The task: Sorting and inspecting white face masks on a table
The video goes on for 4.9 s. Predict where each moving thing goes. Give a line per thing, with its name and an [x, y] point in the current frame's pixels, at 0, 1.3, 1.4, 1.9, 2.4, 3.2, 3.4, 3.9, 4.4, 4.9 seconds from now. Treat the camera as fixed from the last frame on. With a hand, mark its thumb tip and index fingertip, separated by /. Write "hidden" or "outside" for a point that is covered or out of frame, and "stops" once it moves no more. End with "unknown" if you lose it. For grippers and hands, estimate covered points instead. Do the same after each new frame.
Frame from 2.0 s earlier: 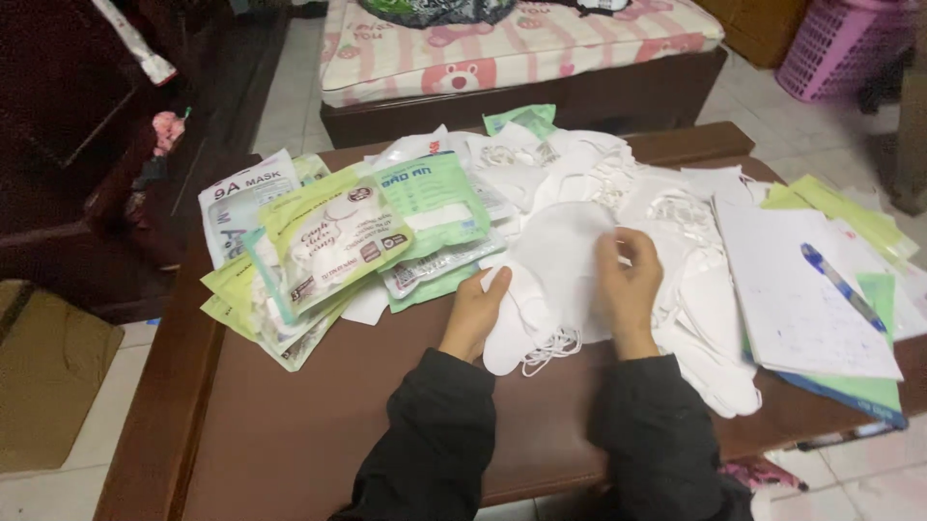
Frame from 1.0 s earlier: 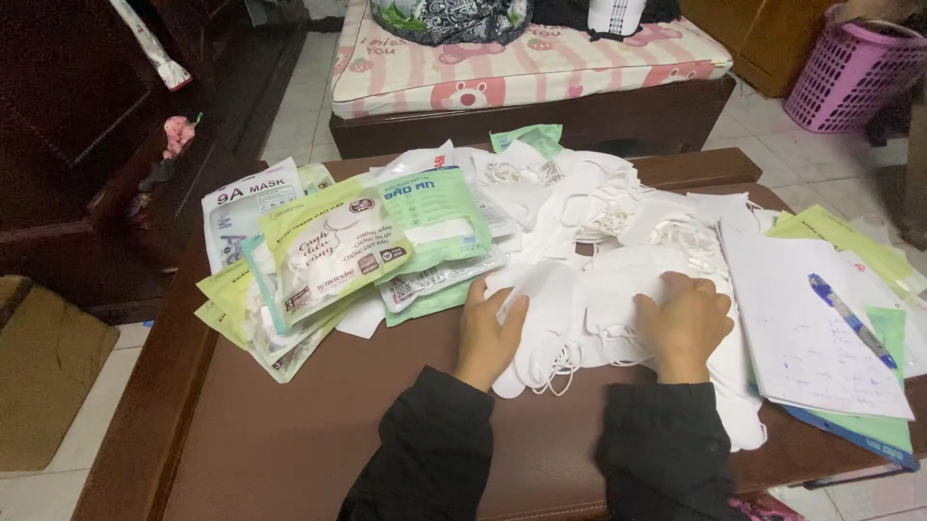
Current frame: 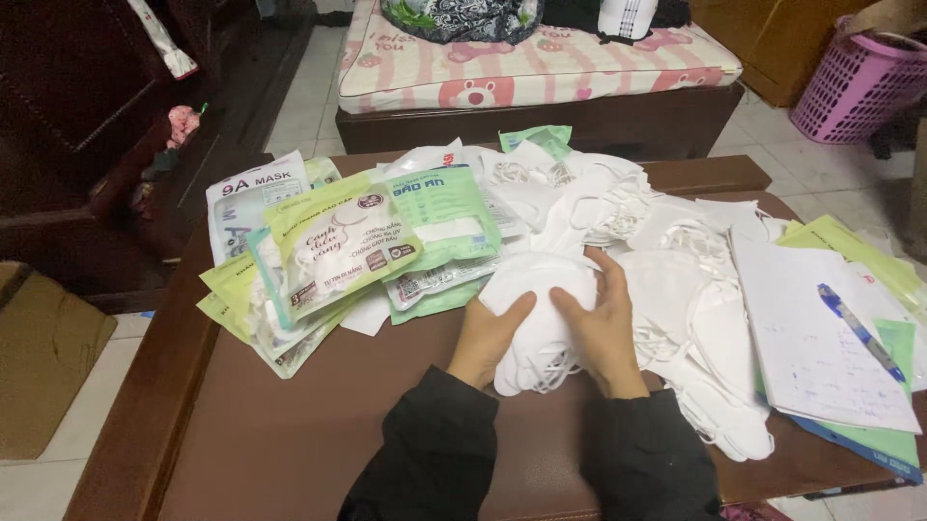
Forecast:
stack of white face masks: [536, 321] [495, 295] [504, 298] [516, 305] [529, 312] [526, 312] [523, 312] [535, 321] [531, 319] [535, 334]
white face mask: hidden [583, 290] [622, 282] [612, 279] hidden hidden hidden hidden hidden hidden
white face mask: hidden hidden hidden hidden [616, 296] [631, 291] [620, 301] [540, 318] [534, 316] hidden
white face mask: hidden hidden hidden hidden hidden hidden hidden [627, 295] [638, 295] [546, 311]
left hand: [540, 296]/[513, 274] [449, 277]/[464, 268] [473, 278]/[483, 268] [509, 279]/[513, 284] [515, 302]/[479, 270] [506, 301]/[517, 288] [513, 289]/[516, 286] [524, 301]/[523, 288] [507, 300]/[524, 291] [536, 297]/[529, 294]
right hand: [556, 291]/[595, 248] [575, 308]/[605, 266] [619, 298]/[655, 262] [623, 274]/[641, 263] [619, 283]/[654, 260] [690, 267]/[689, 261] [685, 267]/[691, 256] [646, 272]/[664, 261] [697, 286]/[703, 284] [591, 282]/[591, 277]

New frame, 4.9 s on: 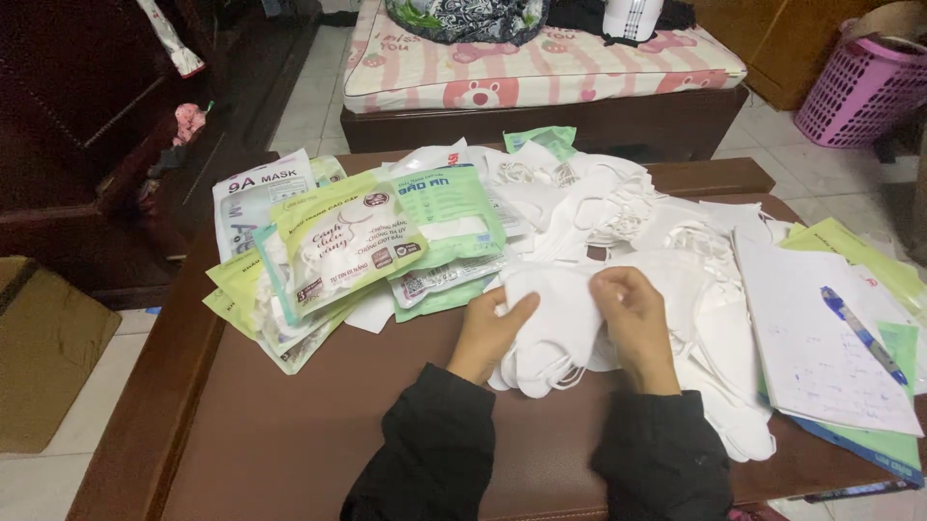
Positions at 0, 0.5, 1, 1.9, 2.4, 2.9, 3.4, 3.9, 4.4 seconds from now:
white face mask: hidden [622, 301] [646, 277] [545, 297] hidden hidden hidden hidden hidden
white face mask: hidden hidden hidden hidden hidden [587, 271] [544, 314] hidden hidden
white face mask: hidden hidden hidden hidden hidden hidden hidden [620, 297] [590, 284]
left hand: [543, 296]/[535, 293] [530, 297]/[528, 292] [518, 291]/[518, 288] [498, 286]/[508, 291] [509, 276]/[520, 284] [509, 274]/[518, 279] [529, 300]/[516, 303] [541, 293]/[530, 304] [520, 278]/[516, 275]
right hand: [597, 282]/[597, 277] [638, 303]/[658, 290] [680, 269]/[707, 257] [622, 274]/[639, 269] [597, 272]/[603, 265] [645, 268]/[646, 266] [640, 283]/[664, 264] [637, 292]/[643, 284] [626, 276]/[654, 252]

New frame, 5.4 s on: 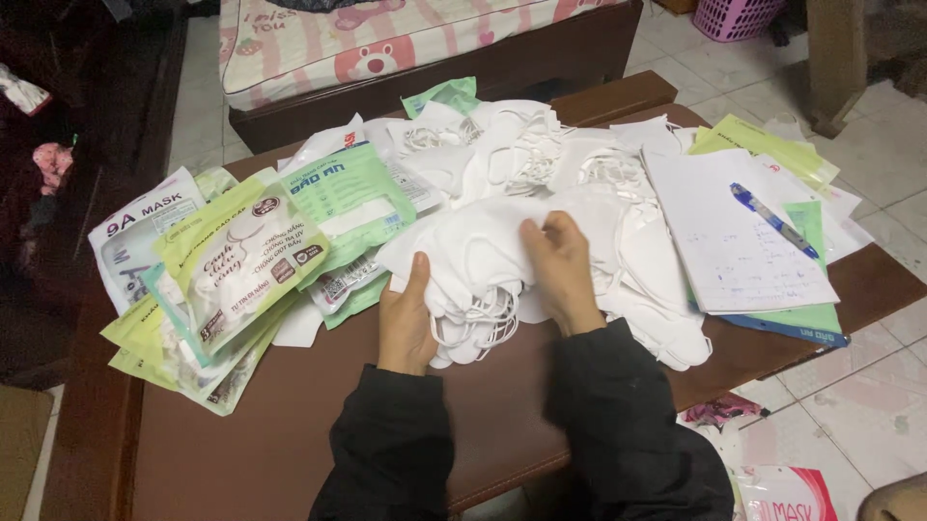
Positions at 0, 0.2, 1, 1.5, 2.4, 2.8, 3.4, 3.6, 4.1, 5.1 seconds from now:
stack of white face masks: [461, 289] [464, 295] [482, 294] [482, 298] [473, 302] [474, 290] stops
white face mask: [478, 253] [461, 262] hidden hidden hidden hidden hidden hidden hidden hidden
white face mask: hidden hidden [560, 239] [482, 269] hidden hidden hidden hidden hidden hidden
white face mask: hidden hidden hidden hidden [520, 231] [471, 272] hidden hidden hidden hidden
white face mask: hidden hidden hidden hidden hidden hidden [565, 233] [560, 233] [565, 234] [567, 195]
left hand: [427, 251]/[425, 240] [460, 265]/[444, 249] [468, 284]/[481, 279] [465, 273]/[467, 262] [451, 259]/[458, 258] [454, 276]/[423, 236] [452, 283]/[469, 276] [450, 283]/[468, 277] [452, 283]/[465, 265] [451, 279]/[459, 260]
right hand: [526, 223]/[532, 225] [491, 239]/[498, 228] [593, 227]/[604, 225] [508, 248]/[515, 240] [574, 210]/[579, 204] [578, 217]/[593, 201] [592, 239]/[616, 210] [593, 232]/[602, 223] [586, 230]/[609, 208] [607, 202]/[608, 200]

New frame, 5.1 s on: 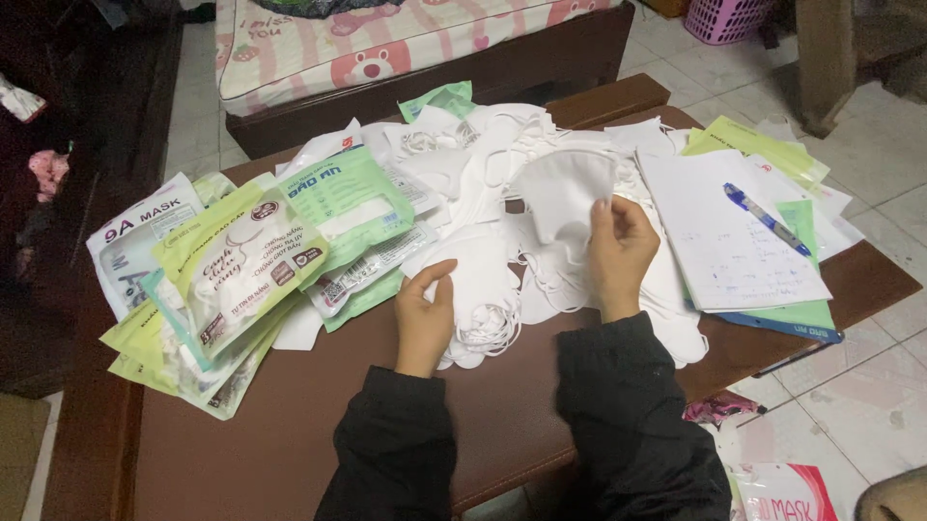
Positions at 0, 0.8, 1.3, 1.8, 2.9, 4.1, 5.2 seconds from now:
stack of white face masks: [471, 292] [473, 292] [471, 292] [444, 279] [469, 289] [476, 297] [479, 281]
white face mask: [562, 195] [473, 274] hidden hidden hidden hidden hidden
white face mask: hidden [562, 237] [550, 209] [434, 250] hidden hidden hidden
white face mask: hidden hidden hidden hidden [564, 243] [482, 286] [480, 275]
left hand: [448, 280]/[456, 261] [445, 276]/[430, 243] [444, 261]/[450, 257] [394, 257]/[395, 250] [447, 279]/[411, 233] [454, 254]/[463, 259] [461, 258]/[456, 253]
right hand: [601, 202]/[603, 200] [586, 244]/[616, 211] [564, 216]/[571, 207] [489, 270]/[505, 238] [598, 230]/[611, 210] [506, 243]/[508, 246] [602, 240]/[614, 224]

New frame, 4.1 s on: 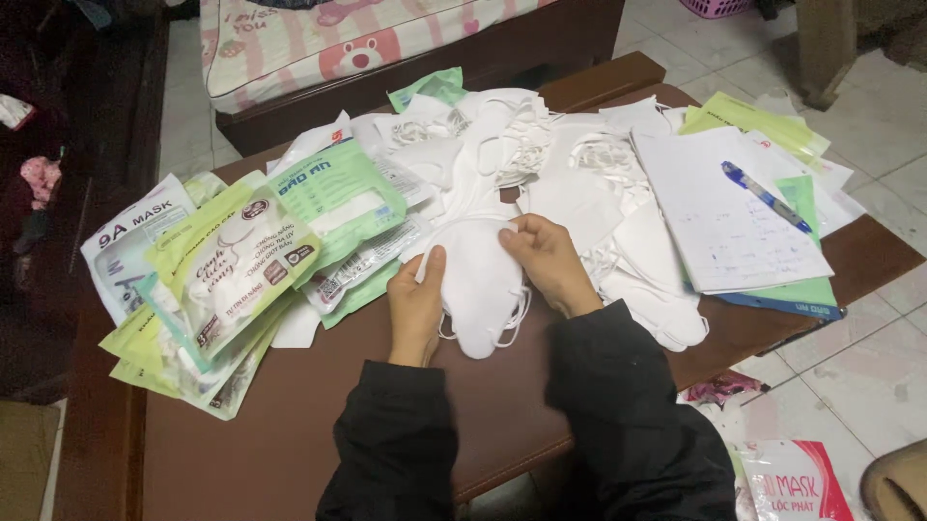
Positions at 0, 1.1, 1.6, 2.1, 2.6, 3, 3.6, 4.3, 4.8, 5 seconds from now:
stack of white face masks: [472, 289] [475, 272] [480, 275] [477, 272] [470, 272] [462, 283] [440, 277] [435, 281] [435, 282] [423, 276]
white face mask: hidden [560, 223] [560, 223] [560, 224] [550, 197] [460, 268] hidden hidden hidden hidden
white face mask: hidden hidden hidden hidden hidden hidden [498, 236] [493, 238] [434, 267] hidden
left hand: [448, 247]/[458, 252] [455, 251]/[451, 246] [462, 258]/[459, 258] [452, 256]/[449, 250] [434, 249]/[437, 248] [471, 258]/[453, 250] [400, 264]/[385, 241] [390, 254]/[396, 243] [406, 263]/[366, 235] [393, 263]/[364, 235]
right hand: [501, 234]/[503, 236] [598, 226]/[610, 210] [604, 216]/[612, 217] [582, 242]/[606, 218] [579, 200]/[589, 190] [477, 264]/[482, 217] [474, 277]/[485, 244] [518, 226]/[518, 218] [481, 248]/[481, 237] [474, 282]/[476, 259]

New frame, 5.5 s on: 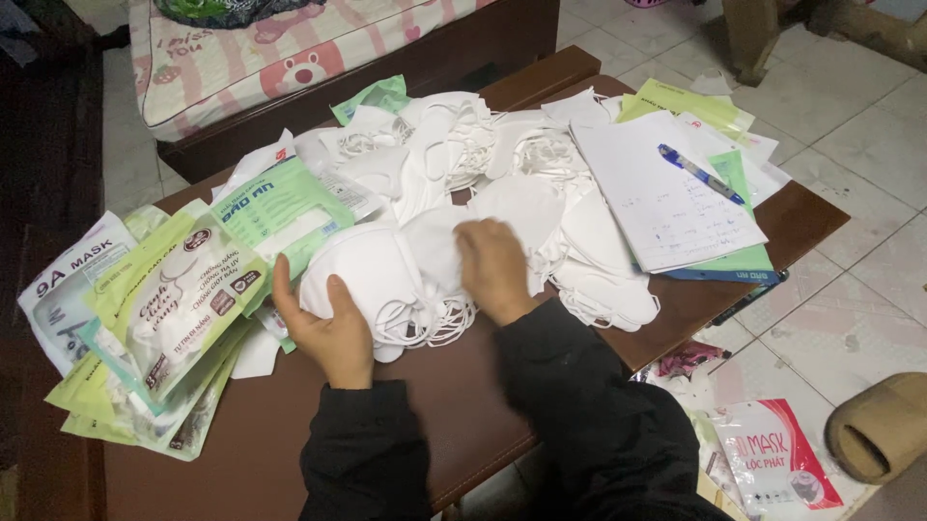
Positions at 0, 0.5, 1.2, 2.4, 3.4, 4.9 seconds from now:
stack of white face masks: [369, 287] [389, 295] [373, 280] [396, 295] [394, 288] [416, 307]
white face mask: [437, 249] [393, 271] [370, 265] hidden hidden hidden
white face mask: hidden hidden [444, 242] [400, 277] hidden hidden
white face mask: hidden hidden hidden hidden [450, 241] [434, 256]
left hand: [328, 284]/[273, 259] [343, 276]/[304, 249] [339, 285]/[262, 259] [326, 269]/[321, 241] [359, 288]/[359, 285] [364, 267]/[381, 259]
right hand: [460, 242]/[457, 234] [427, 257]/[417, 248] [435, 286]/[433, 270] [430, 264]/[415, 254] [448, 285]/[456, 227] [467, 231]/[466, 220]

